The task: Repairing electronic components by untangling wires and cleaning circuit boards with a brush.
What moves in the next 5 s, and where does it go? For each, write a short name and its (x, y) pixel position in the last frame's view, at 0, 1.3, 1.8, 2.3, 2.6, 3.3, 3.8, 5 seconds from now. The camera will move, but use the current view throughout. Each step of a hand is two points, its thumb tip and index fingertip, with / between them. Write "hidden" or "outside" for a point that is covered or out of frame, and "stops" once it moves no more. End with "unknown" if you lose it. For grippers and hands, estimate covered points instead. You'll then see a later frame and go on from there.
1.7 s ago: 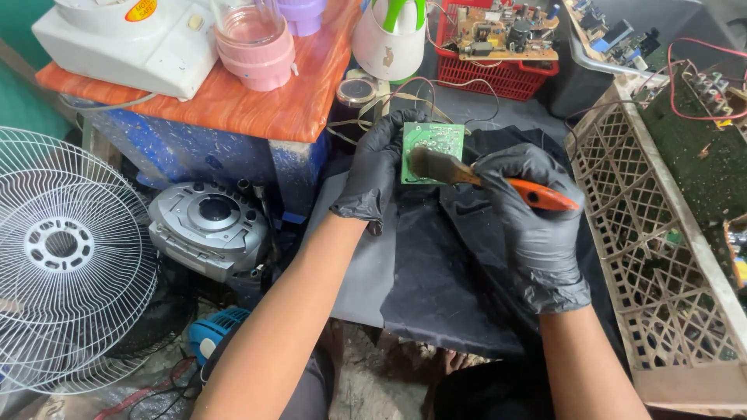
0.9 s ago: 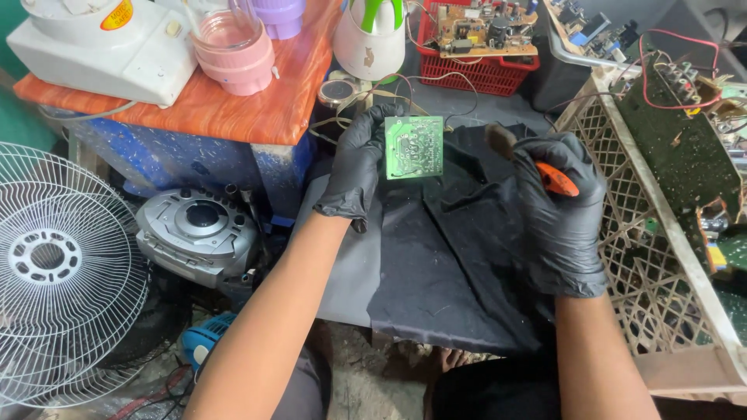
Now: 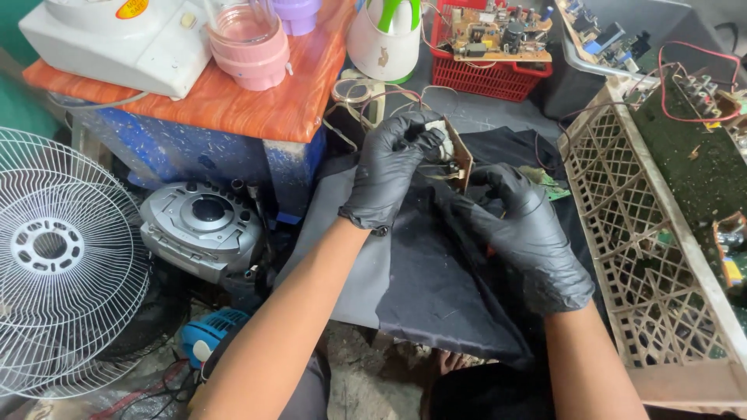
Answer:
small green and brown circuit board with wires: (451, 153) (479, 151) (472, 152) (469, 155) (466, 159) (470, 161) (469, 162) (467, 155)
left hand: (441, 131)/(435, 115) (469, 179)/(448, 126) (452, 168)/(442, 130) (451, 161)/(448, 123) (449, 156)/(446, 129) (454, 162)/(451, 141) stops
right hand: (450, 204)/(462, 180) (496, 170)/(487, 177) (493, 169)/(490, 174) (490, 172)/(490, 174) (479, 172)/(487, 166) (492, 177)/(502, 173) (483, 180)/(494, 171) (477, 177)/(493, 165)

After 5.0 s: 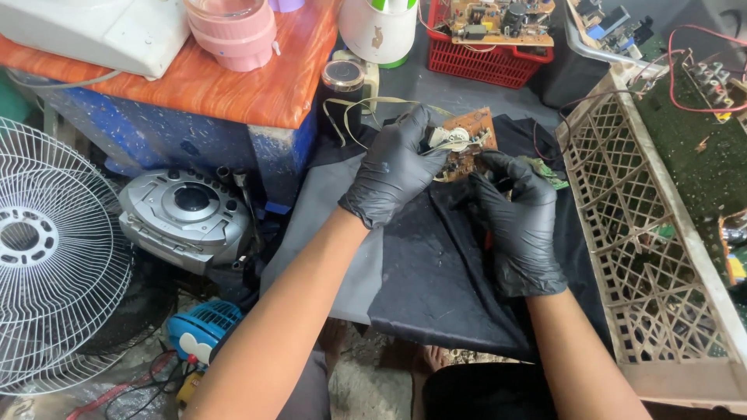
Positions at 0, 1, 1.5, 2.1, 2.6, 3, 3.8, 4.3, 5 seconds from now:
small green and brown circuit board with wires: (463, 145) (473, 150) (475, 147) (470, 148) (473, 150) (473, 151) (477, 147) stops
left hand: (450, 146)/(442, 126) (453, 156)/(449, 132) (449, 155)/(453, 133) (445, 155)/(451, 133) (453, 156)/(453, 134) (447, 159)/(450, 138) (452, 159)/(454, 142) (452, 156)/(455, 140) (456, 159)/(459, 136)
right hand: (473, 168)/(490, 155) (463, 187)/(463, 168) (467, 177)/(471, 167) (460, 200)/(458, 170) (475, 190)/(468, 174) (472, 190)/(476, 180) (458, 186)/(460, 173) (452, 182)/(454, 167) (465, 175)/(465, 162)

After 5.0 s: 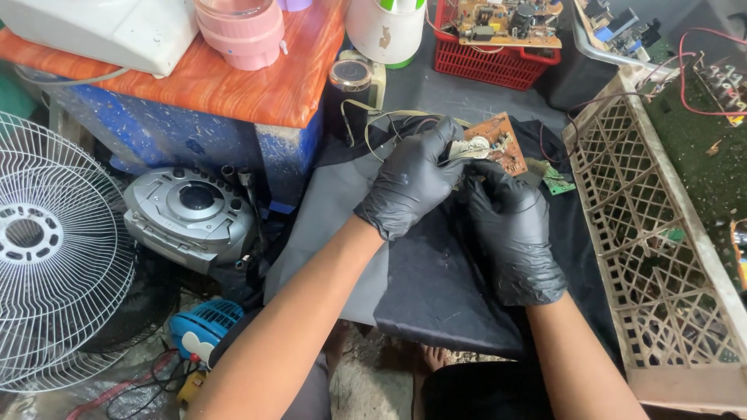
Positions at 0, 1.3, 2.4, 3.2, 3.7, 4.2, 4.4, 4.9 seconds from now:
small green and brown circuit board with wires: (490, 148) (489, 146) (473, 161) (478, 179) (477, 179) (470, 175) (470, 175) (471, 167)
left hand: (465, 161)/(468, 138) (461, 157)/(466, 136) (457, 161)/(463, 146) (458, 164)/(458, 152) (468, 170)/(462, 147) (463, 164)/(457, 144) stops
right hand: (473, 177)/(473, 164) (463, 175)/(464, 161) (488, 162)/(510, 143) (493, 159)/(499, 160) (500, 163)/(502, 165) (487, 177)/(489, 156) (484, 177)/(486, 158) (485, 171)/(503, 155)

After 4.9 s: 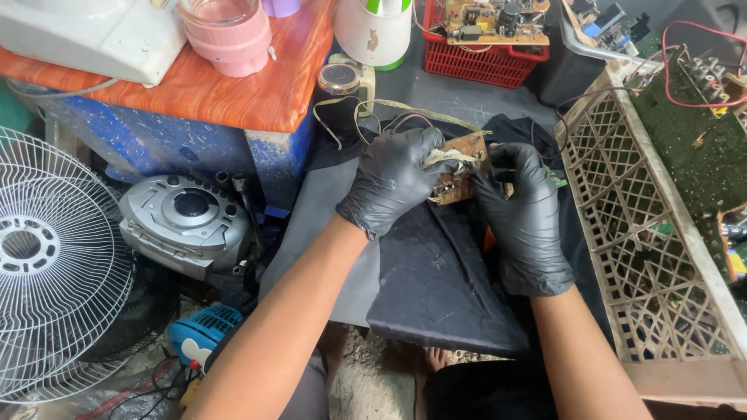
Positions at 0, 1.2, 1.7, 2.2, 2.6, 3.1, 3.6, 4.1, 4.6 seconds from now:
left hand: (449, 161)/(443, 145) (444, 161)/(441, 151) (447, 160)/(443, 150) (458, 160)/(449, 152) (469, 161)/(451, 156) (455, 162)/(452, 145) (456, 167)/(450, 153) (455, 164)/(450, 149) (460, 157)/(452, 146)
right hand: (473, 170)/(491, 154) (459, 184)/(463, 180) (457, 178)/(456, 174) (470, 173)/(471, 164) (473, 172)/(475, 163) (476, 187)/(470, 165) (479, 179)/(476, 166) (474, 182)/(473, 167) (474, 169)/(482, 155)

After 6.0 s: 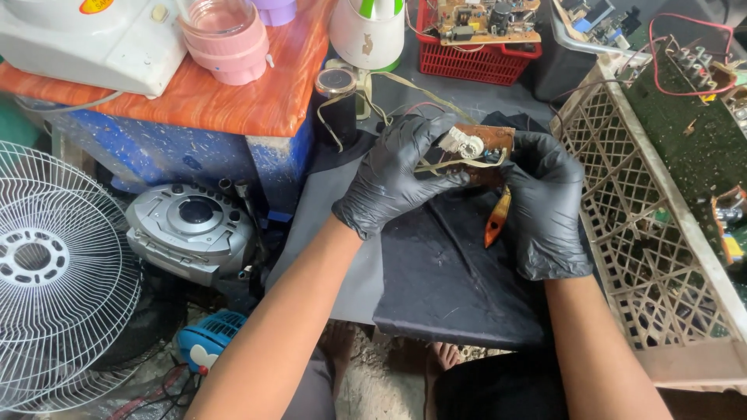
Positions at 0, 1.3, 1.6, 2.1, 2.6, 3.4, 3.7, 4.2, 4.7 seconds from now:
small green and brown circuit board with wires: (477, 154) (469, 154) (447, 140) (450, 150) stops
left hand: (465, 168)/(457, 117) (452, 146)/(443, 127) (424, 134)/(414, 122) (432, 142)/(418, 138) (432, 141)/(416, 139) (432, 140)/(414, 142) (431, 142)/(415, 143) (434, 144)/(417, 143) (436, 143)/(421, 146)
right hand: (491, 155)/(502, 136) (479, 152)/(493, 130) (495, 149)/(503, 134) (471, 162)/(479, 157) (471, 164)/(478, 158) (469, 169)/(471, 167) (474, 164)/(480, 156) (478, 161)/(484, 159) (441, 184)/(446, 176)

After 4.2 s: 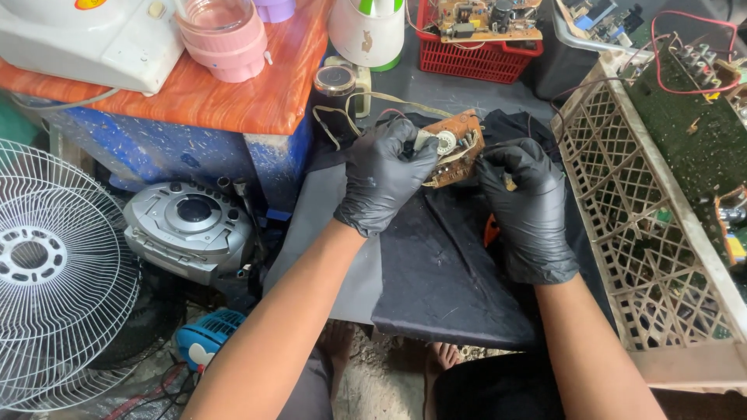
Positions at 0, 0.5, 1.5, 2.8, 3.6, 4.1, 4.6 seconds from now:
right hand: (479, 160)/(485, 158) (441, 183)/(447, 175) (434, 185)/(443, 184) (447, 184)/(452, 176) (465, 173)/(469, 163) (472, 161)/(478, 156) (464, 167)/(471, 160)

